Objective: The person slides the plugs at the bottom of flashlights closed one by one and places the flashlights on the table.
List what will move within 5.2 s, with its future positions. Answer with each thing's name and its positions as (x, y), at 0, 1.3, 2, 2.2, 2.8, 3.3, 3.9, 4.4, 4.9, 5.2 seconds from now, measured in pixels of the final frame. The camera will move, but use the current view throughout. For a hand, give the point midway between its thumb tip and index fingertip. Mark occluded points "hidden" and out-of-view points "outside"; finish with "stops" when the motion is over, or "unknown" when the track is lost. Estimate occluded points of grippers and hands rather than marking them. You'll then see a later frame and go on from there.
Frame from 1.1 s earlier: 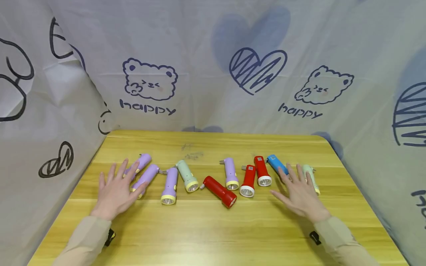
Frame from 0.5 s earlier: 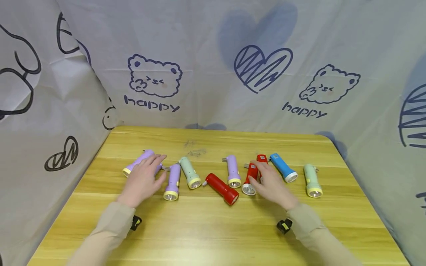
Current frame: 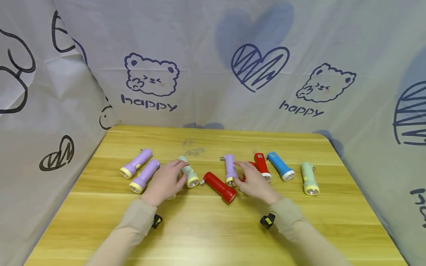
purple flashlight with yellow rim: (230, 170) (226, 170) (224, 169) (224, 172) (224, 179) stops
left hand: (188, 167) (200, 166) (201, 154) (202, 151) (212, 154) (218, 160) (219, 161) (220, 163) (218, 163) (217, 161)
right hand: (231, 168) (220, 174) (224, 167) (220, 168) (219, 175) (217, 177) stops

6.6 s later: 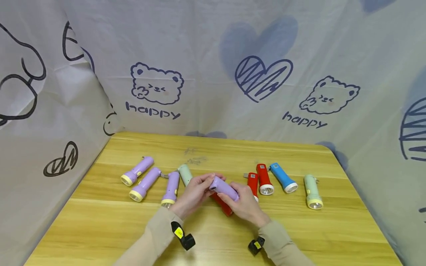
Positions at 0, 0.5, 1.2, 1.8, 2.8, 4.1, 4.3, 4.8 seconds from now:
purple flashlight with yellow rim: (226, 190) (225, 187) (227, 191) (226, 190) (232, 168) (224, 163) (221, 162) (212, 160)
left hand: (218, 173) (216, 171) (219, 169) (219, 167) (213, 171) (210, 189) (209, 189) (204, 186)
right hand: (221, 191) (219, 188) (224, 190) (225, 191) (228, 167) (218, 166) (216, 165) (208, 163)

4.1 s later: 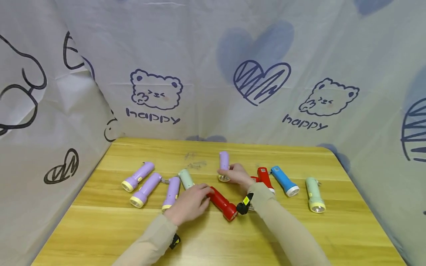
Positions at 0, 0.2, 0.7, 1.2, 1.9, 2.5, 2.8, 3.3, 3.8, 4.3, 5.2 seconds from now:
purple flashlight with yellow rim: (224, 166) (221, 165) (213, 164) (206, 162) stops
all-red flashlight: (222, 203) (222, 203) (222, 203) (222, 203) (222, 203) (222, 203) (222, 203) (220, 201) (220, 202) (220, 201) (226, 191)
left hand: (211, 193) (210, 193) (204, 191) (201, 190) (200, 185) (201, 183) (201, 183) (202, 184) (201, 184) (201, 182) (199, 168)
right hand: (219, 169) (217, 169) (209, 167) (203, 162) (216, 162) (224, 185) (219, 190) (217, 192) (216, 196) (217, 201) (220, 189)

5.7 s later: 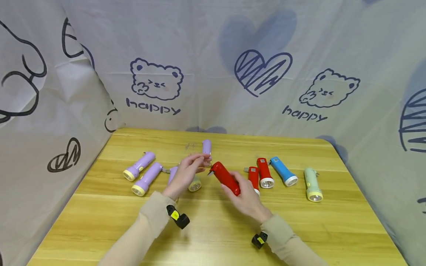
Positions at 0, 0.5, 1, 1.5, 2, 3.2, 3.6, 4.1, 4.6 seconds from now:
left hand: (206, 155) (213, 159) (215, 163) (217, 164) (215, 162) (214, 161) (215, 164) (216, 167) (217, 167)

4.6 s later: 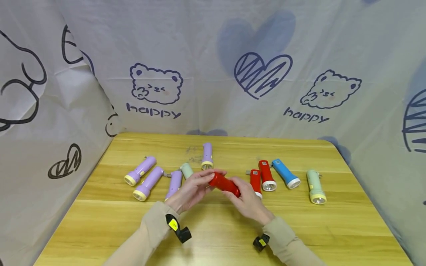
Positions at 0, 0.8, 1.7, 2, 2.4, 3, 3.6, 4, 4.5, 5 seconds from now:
all-red flashlight: (227, 185) (226, 185) (220, 192) (219, 192) (217, 186) (224, 157) (226, 152) (225, 155) stops
left hand: (219, 171) (217, 168) (213, 168) (213, 168) (203, 164) (198, 168) (198, 172) (198, 174) (201, 174) (202, 174)
right hand: (221, 184) (220, 185) (219, 196) (218, 197) (216, 190) (220, 162) (220, 155) (221, 159) stops

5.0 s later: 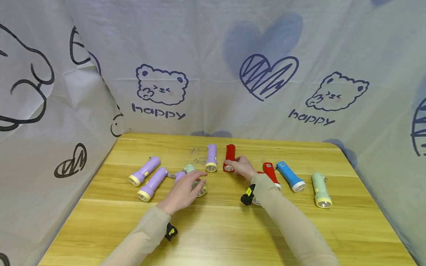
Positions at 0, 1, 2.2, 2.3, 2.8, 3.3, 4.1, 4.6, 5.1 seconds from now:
red flashlight with white rim: (259, 188) (259, 188) (259, 188) (259, 188) (259, 188) (260, 188) (263, 191) (267, 194) (259, 196)
red flashlight with white rim: (271, 177) (271, 177) (271, 177) (271, 177) (271, 177) (272, 177) (281, 180) (287, 184) (287, 185)
left hand: (206, 175) (207, 176) (216, 170) (219, 170) (229, 174) (228, 176) stops
right hand: (227, 159) (229, 162) (252, 149) (257, 152) (260, 171) (255, 173) (260, 176) (262, 188) (256, 193)

